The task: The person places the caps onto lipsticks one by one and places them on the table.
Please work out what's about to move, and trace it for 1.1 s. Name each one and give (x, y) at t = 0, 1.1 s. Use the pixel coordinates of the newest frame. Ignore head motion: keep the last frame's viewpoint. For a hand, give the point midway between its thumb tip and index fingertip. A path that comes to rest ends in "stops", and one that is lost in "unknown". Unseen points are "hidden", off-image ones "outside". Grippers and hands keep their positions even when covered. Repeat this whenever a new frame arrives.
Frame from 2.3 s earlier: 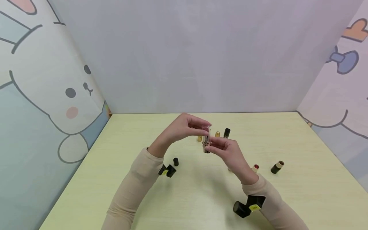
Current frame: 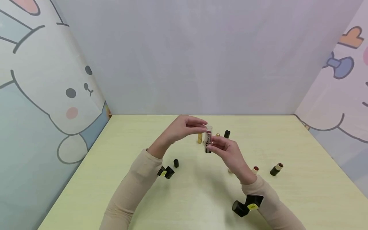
rose-gold lipstick: (208, 144) (238, 124)
clear lipstick cap: (208, 133) (241, 118)
left hand: (207, 128) (171, 128)
right hand: (208, 143) (239, 126)

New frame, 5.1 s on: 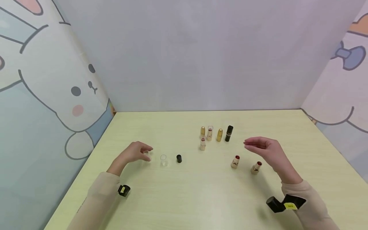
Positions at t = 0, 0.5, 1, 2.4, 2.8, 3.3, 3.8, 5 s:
rose-gold lipstick: (235, 162) (235, 162) (235, 162) (235, 161) (232, 152) (216, 140) (210, 144) (211, 144)
clear lipstick cap: (147, 154) (145, 146) (159, 133) (166, 137) (171, 134) (189, 125) (207, 131) (210, 138)
left hand: (150, 156) (149, 147) (159, 132) (166, 136) (172, 135) (194, 126) (208, 129) (215, 142)
right hand: (247, 145) (247, 146) (244, 148) (233, 165) (228, 155) (210, 146) (206, 150) (208, 149)

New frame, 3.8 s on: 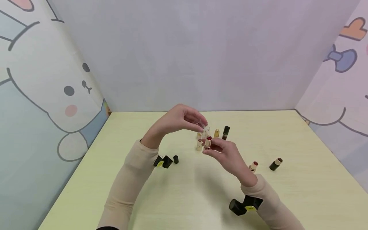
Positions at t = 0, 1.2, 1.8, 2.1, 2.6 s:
clear lipstick cap: (205, 130) (208, 137) (209, 137) (209, 136) (210, 132)
left hand: (205, 129) (213, 141) (214, 140) (214, 138) (198, 122)

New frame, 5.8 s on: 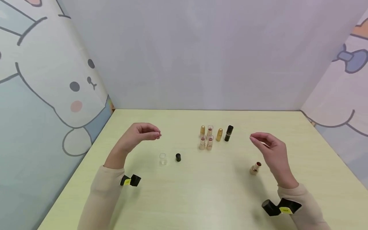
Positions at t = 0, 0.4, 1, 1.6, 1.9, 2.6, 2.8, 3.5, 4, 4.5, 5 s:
rose-gold lipstick: (255, 168) (255, 168) (255, 168) (255, 168) (255, 168) (255, 168) (255, 168) (255, 167) (251, 159) (241, 142) (226, 139)
clear lipstick cap: (163, 159) (163, 159) (163, 159) (164, 158) (163, 153) (160, 133) (159, 132) (162, 133) (165, 134) (173, 132) (183, 129)
left hand: (157, 135) (155, 144) (164, 157) (166, 161) (163, 159) (164, 138) (163, 138) (167, 138) (170, 138) (178, 136) (187, 131)
right hand: (253, 138) (258, 145) (256, 157) (257, 156) (258, 155) (259, 155) (258, 163) (252, 173) (247, 164) (236, 146) (220, 144)

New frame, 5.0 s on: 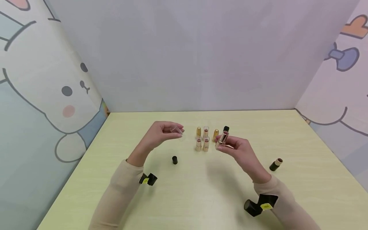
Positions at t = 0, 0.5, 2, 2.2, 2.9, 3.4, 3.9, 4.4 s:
rose-gold lipstick: (222, 140) (205, 142) (202, 144) (203, 144) (206, 140) (219, 137) (220, 145) (216, 146)
clear lipstick cap: (178, 131) (194, 124) (202, 137) (202, 137) (206, 132) (220, 130) (221, 140) (217, 141)
left hand: (182, 133) (196, 126) (207, 141) (207, 140) (205, 127) (156, 119) (166, 131) (169, 133)
right hand: (216, 145) (200, 148) (200, 146) (201, 145) (205, 144) (219, 141) (220, 150) (216, 149)

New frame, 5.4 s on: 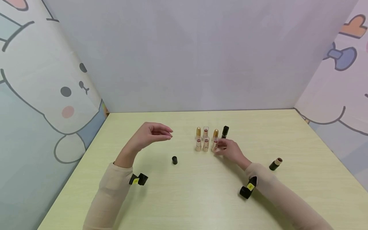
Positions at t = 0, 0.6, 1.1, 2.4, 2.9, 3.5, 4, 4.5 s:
black lipstick cap: (174, 160) (174, 160) (174, 160) (178, 144) (172, 140) (173, 142) (172, 142) (175, 139)
black and gold lipstick: (275, 164) (275, 164) (275, 164) (275, 164) (275, 164) (276, 164) (272, 157) (249, 145)
left hand: (170, 136) (168, 144) (173, 154) (178, 144) (171, 139) (171, 141) (171, 140) (173, 138)
right hand: (216, 149) (249, 138) (269, 134) (274, 133) (292, 143) (277, 166) (272, 160) (249, 149)

